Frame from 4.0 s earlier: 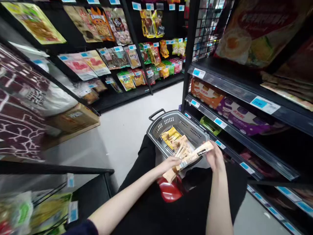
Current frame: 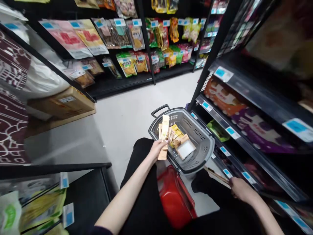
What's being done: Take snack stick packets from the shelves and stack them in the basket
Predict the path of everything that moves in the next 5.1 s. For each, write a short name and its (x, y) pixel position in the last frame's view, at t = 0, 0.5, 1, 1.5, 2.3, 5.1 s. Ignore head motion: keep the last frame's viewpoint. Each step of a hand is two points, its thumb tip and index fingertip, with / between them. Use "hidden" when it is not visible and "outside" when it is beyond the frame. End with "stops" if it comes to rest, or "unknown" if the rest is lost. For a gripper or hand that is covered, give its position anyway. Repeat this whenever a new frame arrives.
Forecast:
bunch of beige milk tea stick packets: (163, 137) (188, 212) (199, 231) (211, 213) (216, 209) (169, 125)
beige milk tea stick packet: hidden outside (248, 233) (254, 226) (272, 221) (187, 142)
left hand: (170, 141)/(170, 142) outside/(201, 228) outside outside outside (175, 127)/(175, 127)

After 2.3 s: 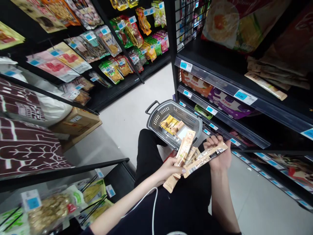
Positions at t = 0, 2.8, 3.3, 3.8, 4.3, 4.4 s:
bunch of beige milk tea stick packets: (180, 160) (159, 119) (166, 118) (176, 125) (179, 127) (180, 128)
beige milk tea stick packet: (205, 157) (183, 128) hidden hidden hidden hidden
beige milk tea stick packet: hidden (161, 112) (169, 112) (185, 122) (188, 120) (189, 122)
left hand: (187, 172)/(184, 171) (163, 119)/(164, 119) (170, 119)/(170, 120) (182, 131)/(180, 129) (183, 130)/(182, 132) (183, 131)/(183, 133)
right hand: (229, 139)/(219, 140) (181, 132)/(182, 133) (177, 124)/(179, 125) (181, 123)/(184, 122) (188, 119)/(191, 118) (192, 116)/(194, 117)

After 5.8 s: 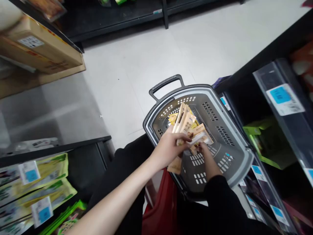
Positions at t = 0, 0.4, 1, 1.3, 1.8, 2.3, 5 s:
bunch of beige milk tea stick packets: (179, 133) (166, 128) (180, 133) (200, 149) (211, 166) (213, 163) (173, 120)
beige milk tea stick packet: hidden (173, 127) (184, 128) hidden hidden hidden hidden
left hand: (189, 144)/(191, 139) (177, 139)/(180, 135) (191, 145)/(188, 127) (209, 167)/(209, 144) (221, 194)/(222, 157) (227, 190)/(224, 163) (186, 138)/(181, 130)

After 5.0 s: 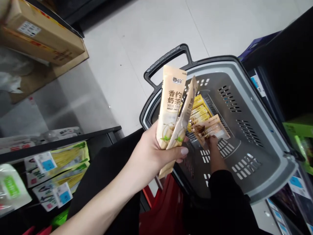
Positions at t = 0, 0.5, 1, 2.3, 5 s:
bunch of beige milk tea stick packets: (171, 117) (202, 133) (235, 185) (230, 181) (189, 128)
beige milk tea stick packet: (183, 121) (212, 138) (246, 188) (265, 202) hidden
left hand: (191, 149)/(183, 132) (217, 156)/(214, 144) (242, 222)/(243, 191) (241, 226)/(240, 187) (194, 157)/(187, 151)

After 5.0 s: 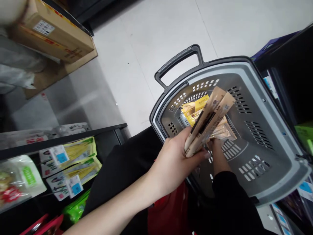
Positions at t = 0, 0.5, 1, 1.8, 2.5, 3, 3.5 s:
bunch of beige milk tea stick packets: (202, 127) (205, 139) (238, 181) (255, 197) (244, 171) (240, 168) (241, 192)
beige milk tea stick packet: (211, 124) (217, 137) (264, 193) (291, 218) outside (291, 202) outside
left hand: (207, 156)/(199, 150) (215, 160)/(216, 150) (256, 210)/(254, 199) outside/(257, 214) (257, 217)/(254, 188) (248, 209)/(246, 188) outside/(257, 201)

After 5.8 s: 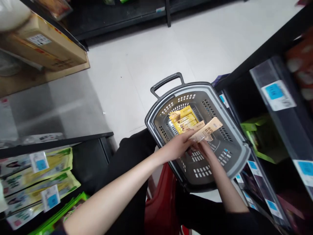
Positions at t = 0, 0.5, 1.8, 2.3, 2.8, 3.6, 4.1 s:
bunch of beige milk tea stick packets: (200, 135) (218, 179) (231, 164) (231, 168) (226, 161) (206, 153) hidden
left hand: (199, 141)/(203, 139) (223, 199)/(213, 190) (221, 181)/(213, 173) (223, 182)/(216, 179) (217, 179)/(210, 166) (194, 180)/(189, 169) (183, 167)/(183, 151)

